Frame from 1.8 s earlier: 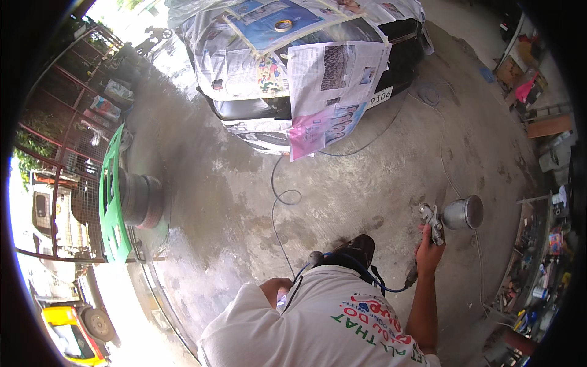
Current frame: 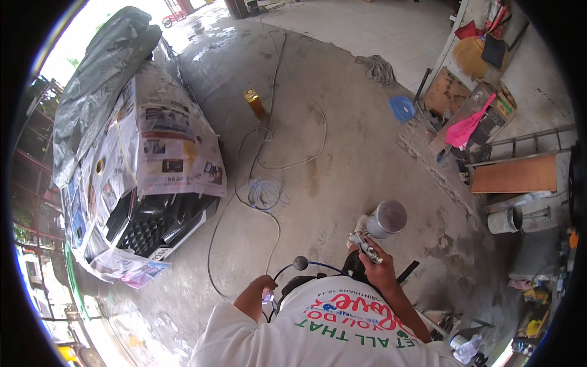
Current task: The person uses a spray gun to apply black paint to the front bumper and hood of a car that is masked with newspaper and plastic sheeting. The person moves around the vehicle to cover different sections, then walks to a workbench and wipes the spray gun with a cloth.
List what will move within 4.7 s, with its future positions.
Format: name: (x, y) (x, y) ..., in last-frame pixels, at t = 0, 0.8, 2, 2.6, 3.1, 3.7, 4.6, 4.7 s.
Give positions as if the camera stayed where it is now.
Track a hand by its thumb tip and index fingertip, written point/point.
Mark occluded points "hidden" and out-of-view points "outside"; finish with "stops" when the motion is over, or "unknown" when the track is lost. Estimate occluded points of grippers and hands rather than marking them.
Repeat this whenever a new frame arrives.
silver spray gun: (374, 233) (386, 46) outside (246, 2) (217, 46) (206, 81) (197, 71) (196, 69)
blue air hose with ball filter: (300, 263) (351, 116) (293, 7) (259, 25) (245, 50) (231, 67) (218, 67) (218, 66)
white cloth: (267, 296) (338, 156) (310, 6) (269, 23) (252, 36) (239, 62) (228, 67) (227, 66)
left hand: (278, 289)/(272, 287) (335, 138)/(331, 143) (305, 0)/(306, 2) (258, 24)/(254, 30) (245, 43)/(246, 49) (229, 62)/(229, 64) (221, 65)/(219, 69) (221, 65)/(218, 69)
right hand: (362, 259)/(367, 242) (383, 53)/(379, 48) outside (247, 4)/(245, 5) (221, 46)/(218, 48) (210, 81)/(206, 82) (200, 72)/(199, 73) (199, 71)/(199, 72)

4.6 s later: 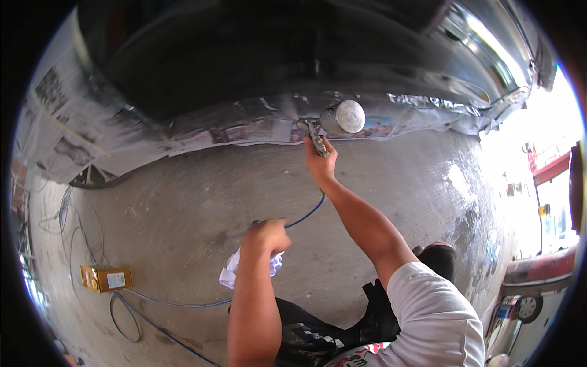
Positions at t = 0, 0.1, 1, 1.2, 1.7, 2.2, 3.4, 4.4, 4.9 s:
silver spray gun: (324, 128) (340, 127) (460, 129) (471, 131) (490, 131) (483, 130) (401, 129) (204, 132) (273, 105)
blue air hose with ball filter: (290, 225) (300, 225) (429, 192) (450, 186) (475, 173) (477, 170) (419, 248) (326, 284) (344, 264)
white cloth: (235, 269) (242, 266) (399, 232) (425, 210) (465, 190) (472, 185) (382, 316) (323, 347) (318, 331)
left hand: (275, 242)/(279, 224) (284, 240)/(287, 218) (417, 224)/(411, 225) (441, 212)/(436, 212) (469, 186)/(464, 184) (474, 182)/(469, 179) (422, 281)/(414, 281) (371, 318)/(366, 317) (362, 298)/(355, 293)
right hand: (305, 138)/(310, 136) (323, 137)/(327, 137) (453, 131)/(452, 136) (465, 133)/(465, 138) (485, 129)/(484, 131) (478, 127)/(475, 131) (387, 136)/(387, 136) (195, 152)/(206, 141) (254, 127)/(264, 124)

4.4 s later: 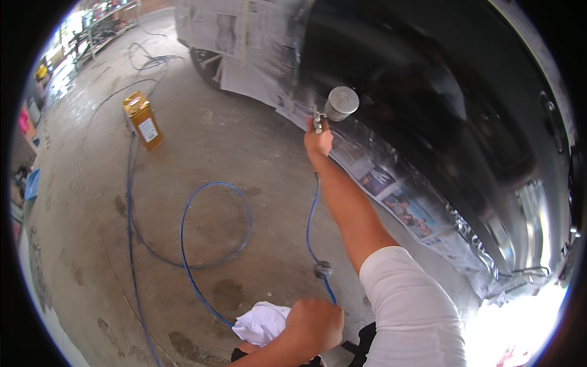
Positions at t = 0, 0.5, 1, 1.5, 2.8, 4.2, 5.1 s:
silver spray gun: (327, 114) (380, 140) (452, 227) (483, 269) (503, 296) (417, 195) (334, 99)
blue air hose with ball filter: (322, 270) (341, 273) (403, 312) (433, 325) (468, 325) (371, 307) (329, 246)
white cloth: (262, 323) (272, 307) (343, 302) (408, 317) (457, 311) (333, 307) (286, 273)
left hand: (329, 329)/(324, 327) (333, 311)/(327, 306) (381, 318)/(374, 315) (417, 321)/(413, 316) (455, 325)/(456, 321) (373, 349)/(367, 348) (344, 296)/(361, 277)
right hand: (311, 119)/(320, 121) (359, 141)/(364, 147) (439, 227)/(438, 232) (474, 267)/(471, 271) (499, 289)/(495, 293) (402, 192)/(398, 194) (315, 101)/(322, 107)

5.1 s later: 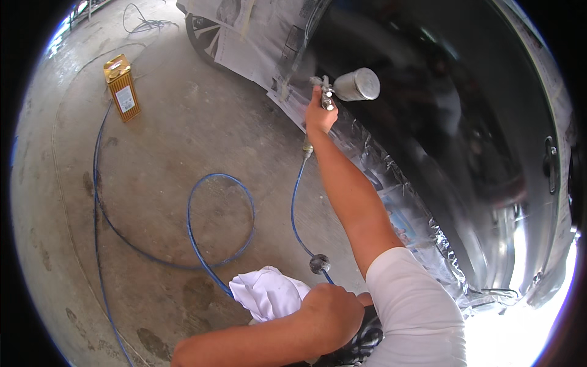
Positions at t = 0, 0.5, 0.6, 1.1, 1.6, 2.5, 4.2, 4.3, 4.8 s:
silver spray gun: (337, 90) (416, 185) (429, 207) (462, 276) (472, 304) (480, 310) (408, 155) (403, 150) (340, 74)
blue air hose with ball filter: (319, 264) (352, 291) (369, 301) (411, 340) (431, 334) (449, 333) (339, 302) (337, 301) (315, 267)
white cloth: (268, 293) (304, 298) (319, 300) (385, 323) (419, 316) (440, 319) (305, 310) (300, 308) (279, 298)
left hand: (336, 323)/(353, 300) (357, 338)/(353, 335) (363, 342)/(359, 338) (391, 351)/(385, 348) (417, 338)/(414, 335) (437, 336)/(437, 334) (359, 350)/(353, 347) (360, 348)/(353, 345) (349, 329)/(344, 327)
right hand: (315, 88)/(320, 97) (402, 180)/(395, 189) (415, 202)/(407, 209) (454, 271)/(447, 277) (468, 299)/(462, 302) (480, 305)/(474, 307) (392, 149)/(383, 159) (386, 142)/(378, 152) (321, 69)/(318, 82)

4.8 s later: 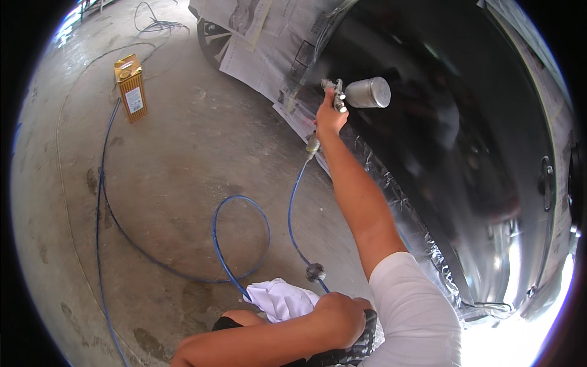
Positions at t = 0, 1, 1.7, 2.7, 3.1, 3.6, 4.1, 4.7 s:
silver spray gun: (347, 95) (458, 267) (471, 311) (478, 318) (474, 306) (461, 272) (431, 210) (358, 94)
blue air hose with ball filter: (315, 272) (393, 338) (438, 344) (457, 347) (443, 350) (440, 341) (437, 327) (380, 249)
white cloth: (281, 299) (357, 320) (430, 334) (448, 338) (424, 344) (410, 343) (394, 333) (356, 316)
left hand: (342, 330)/(338, 328) (378, 347)/(368, 345) (432, 339)/(427, 336) (449, 345)/(446, 342) (431, 347)/(429, 344) (432, 344)/(427, 342) (421, 340)/(418, 334) (388, 317)/(383, 309)
right hand: (330, 88)/(326, 101) (452, 262)/(444, 267) (467, 307)/(462, 309) (476, 314)/(470, 315) (471, 301)/(464, 305) (454, 267)/(448, 272) (416, 203)/(410, 211) (339, 89)/(339, 98)

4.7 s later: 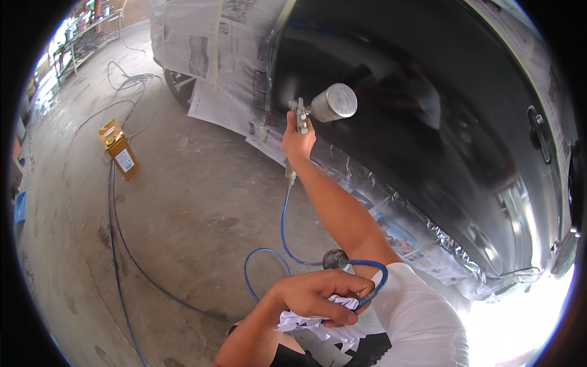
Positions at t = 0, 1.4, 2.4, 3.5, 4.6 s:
silver spray gun: (311, 111) (494, 275) (511, 299) (482, 260) (420, 148)
blue air hose with ball filter: (335, 261) (461, 329) (495, 319) (442, 317) (428, 275)
white cloth: (320, 324) (441, 331) (484, 329) (422, 350) (441, 347)
left hand: (352, 324)/(349, 315) (444, 329)/(441, 330) (486, 328)/(481, 328) (426, 326)/(430, 319) (432, 330)/(426, 317)
right hand: (291, 112)/(295, 120) (487, 272)/(482, 278) (511, 292)/(505, 297) (470, 255)/(466, 263) (411, 145)/(406, 152)

